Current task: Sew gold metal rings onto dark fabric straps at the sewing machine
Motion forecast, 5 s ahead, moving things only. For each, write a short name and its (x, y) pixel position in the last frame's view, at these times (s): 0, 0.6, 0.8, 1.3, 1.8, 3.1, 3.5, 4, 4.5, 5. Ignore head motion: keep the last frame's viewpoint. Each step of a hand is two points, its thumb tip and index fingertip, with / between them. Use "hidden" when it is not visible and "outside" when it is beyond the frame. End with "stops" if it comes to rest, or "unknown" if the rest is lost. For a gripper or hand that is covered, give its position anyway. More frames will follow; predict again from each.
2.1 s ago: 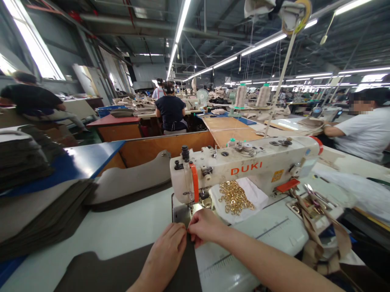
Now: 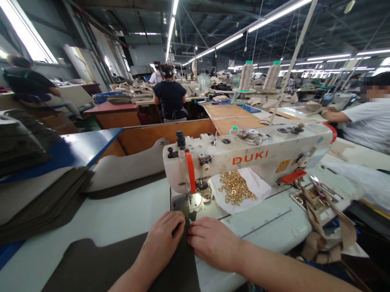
dark olive fabric panel: (125, 262) (128, 260) (128, 260) (126, 262) (128, 259) (126, 256) (138, 234) (141, 229) (136, 236) (134, 238)
left hand: (183, 221)/(186, 225) (185, 220)/(188, 224) (185, 220)/(188, 224) (185, 219)/(188, 224) (184, 220)/(188, 223) (184, 218)/(190, 218) (188, 204)/(192, 205) (187, 202)/(190, 202) (184, 206)/(191, 203) (180, 214)/(191, 207)
right hand: (190, 249)/(190, 247) (191, 250)/(189, 246) (191, 250)/(189, 246) (191, 244)/(187, 237) (191, 245)/(187, 236) (192, 232)/(190, 229) (195, 219)/(194, 217) (194, 215)/(193, 215) (194, 220)/(192, 220) (193, 223)/(192, 222)

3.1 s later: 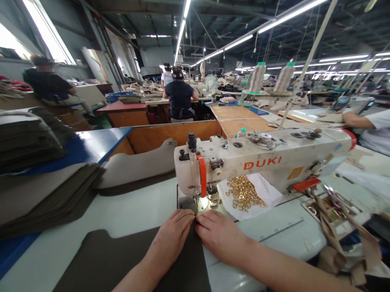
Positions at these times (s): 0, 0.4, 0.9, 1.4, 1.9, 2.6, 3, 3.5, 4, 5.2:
dark olive fabric panel: (135, 258) (145, 240) (146, 236) (143, 240) (142, 239) (142, 237) (142, 240) (142, 241) (142, 240) (145, 236)
left hand: (191, 221)/(197, 221) (196, 207)/(199, 207) (194, 205)/(197, 205) (191, 208)/(197, 206) (186, 216)/(197, 209) (189, 213)/(197, 208) (194, 205)/(197, 210) (194, 204)/(196, 210) (194, 204)/(195, 210) (193, 202)/(196, 205)
right hand: (199, 236)/(196, 232) (201, 222)/(201, 221) (201, 218)/(200, 218) (200, 223)/(198, 223) (199, 226)/(198, 225) (199, 226)/(198, 225) (198, 223)/(198, 222) (200, 220)/(198, 218) stops

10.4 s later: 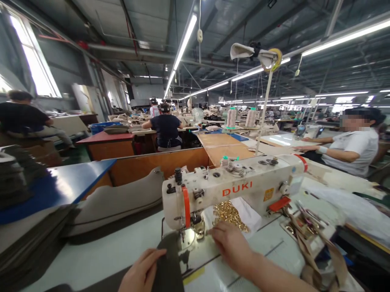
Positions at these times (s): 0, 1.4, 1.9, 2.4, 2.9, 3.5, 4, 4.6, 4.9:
dark olive fabric panel: (125, 277) outside outside outside outside outside outside outside outside
gold metal ring: hidden (172, 269) (168, 268) (169, 268) (166, 281) (167, 277) (169, 272) (175, 276) (176, 272)
short dark fabric strap: hidden (168, 272) (165, 268) (164, 267) (165, 283) (170, 275) (171, 269) (181, 271) (182, 269)
left hand: (155, 261)/(166, 255) (167, 272)/(170, 273) (168, 271)/(165, 268) (163, 263)/(169, 264) (165, 286)/(163, 287) (168, 280)/(159, 285) (168, 276)/(161, 276) (166, 260)/(168, 255) (167, 284)/(171, 260)
right hand: (212, 239)/(205, 239) (171, 272)/(172, 270) (171, 265)/(171, 265) (167, 273)/(171, 269) outside/(167, 279) (175, 277)/(176, 284) (174, 276)/(171, 273) (185, 278)/(182, 282) (185, 272)/(183, 275)

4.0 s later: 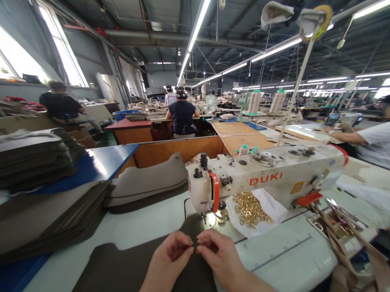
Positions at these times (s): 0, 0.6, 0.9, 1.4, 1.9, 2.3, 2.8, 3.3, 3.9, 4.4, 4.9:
dark olive fabric panel: (138, 267) (142, 267) (141, 275) (139, 287) (143, 284) (142, 283) (141, 283) (143, 280) (141, 280) (142, 279) (141, 284)
short dark fabric strap: (196, 244) (205, 247) (205, 245) (200, 240) (200, 238) (202, 238) (202, 238) hidden hidden hidden hidden
left hand: (194, 250)/(188, 249) (191, 236)/(192, 232) (192, 255)/(194, 236) (194, 248)/(196, 242) (196, 240)/(201, 247) (197, 241)/(202, 247) (198, 239)/(202, 245) stops
right hand: (199, 251)/(196, 247) (209, 254)/(207, 257) (208, 249)/(206, 251) (203, 241)/(201, 244) (202, 237)/(201, 244) (210, 244)/(208, 248) (208, 245)/(207, 248) (225, 291)/(215, 283) (203, 278)/(202, 274) (202, 277)/(202, 273) (204, 265)/(200, 255)

